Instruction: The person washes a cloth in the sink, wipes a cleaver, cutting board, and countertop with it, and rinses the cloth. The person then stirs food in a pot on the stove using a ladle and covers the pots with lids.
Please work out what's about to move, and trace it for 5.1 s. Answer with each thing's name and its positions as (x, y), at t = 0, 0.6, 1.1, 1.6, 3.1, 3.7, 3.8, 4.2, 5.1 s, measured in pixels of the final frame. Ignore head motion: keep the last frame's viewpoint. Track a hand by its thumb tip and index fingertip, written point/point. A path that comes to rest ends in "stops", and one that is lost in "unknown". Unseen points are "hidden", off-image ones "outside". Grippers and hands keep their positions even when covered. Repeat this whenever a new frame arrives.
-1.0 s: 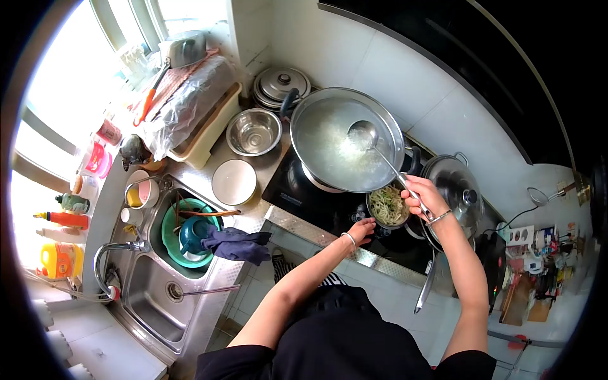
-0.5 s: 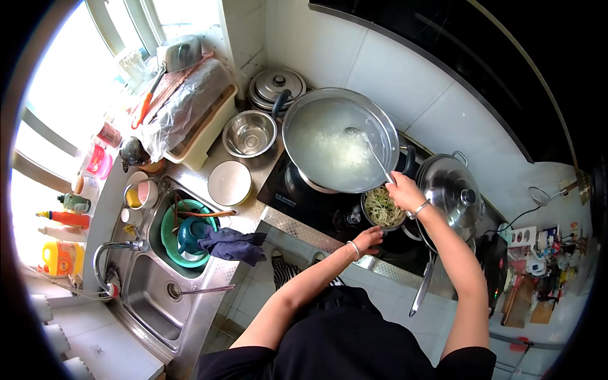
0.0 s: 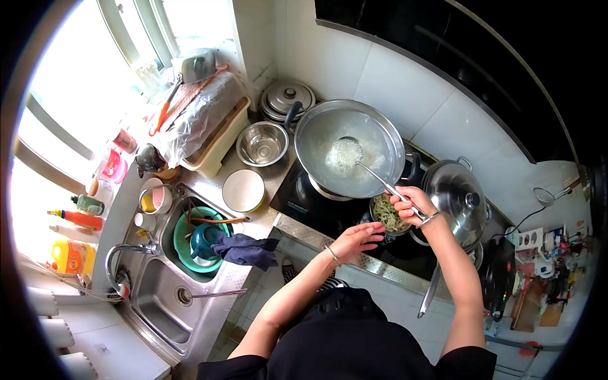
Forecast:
long-handled steel ladle: (372, 174) (389, 148) (391, 161) (265, 193) (278, 203) (288, 207) stops
large domed steel lid with black knob: (457, 200) (457, 200) (457, 200) (457, 200) (457, 200) (457, 200) (457, 200) (461, 209) (468, 187)
right hand: (398, 187)/(391, 192) (409, 203)/(414, 181) (407, 203)/(397, 206) (299, 221)/(302, 211) (313, 217)/(311, 208) (371, 227)/(378, 211) (407, 223)/(416, 210) (495, 216)/(489, 210) (502, 176)/(495, 169)

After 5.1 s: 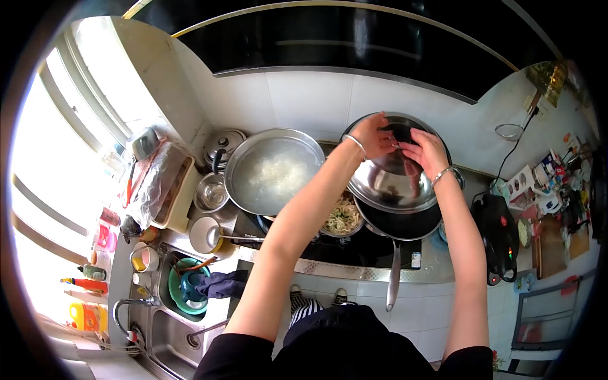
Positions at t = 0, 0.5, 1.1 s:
large domed steel lid with black knob: (395, 161) (292, 132) (270, 151)
left hand: (381, 111)/(390, 123) (261, 86)/(275, 95) (242, 113)/(256, 120)
right hand: (416, 132)/(410, 130) (294, 106)/(296, 100) (267, 130)/(273, 125)

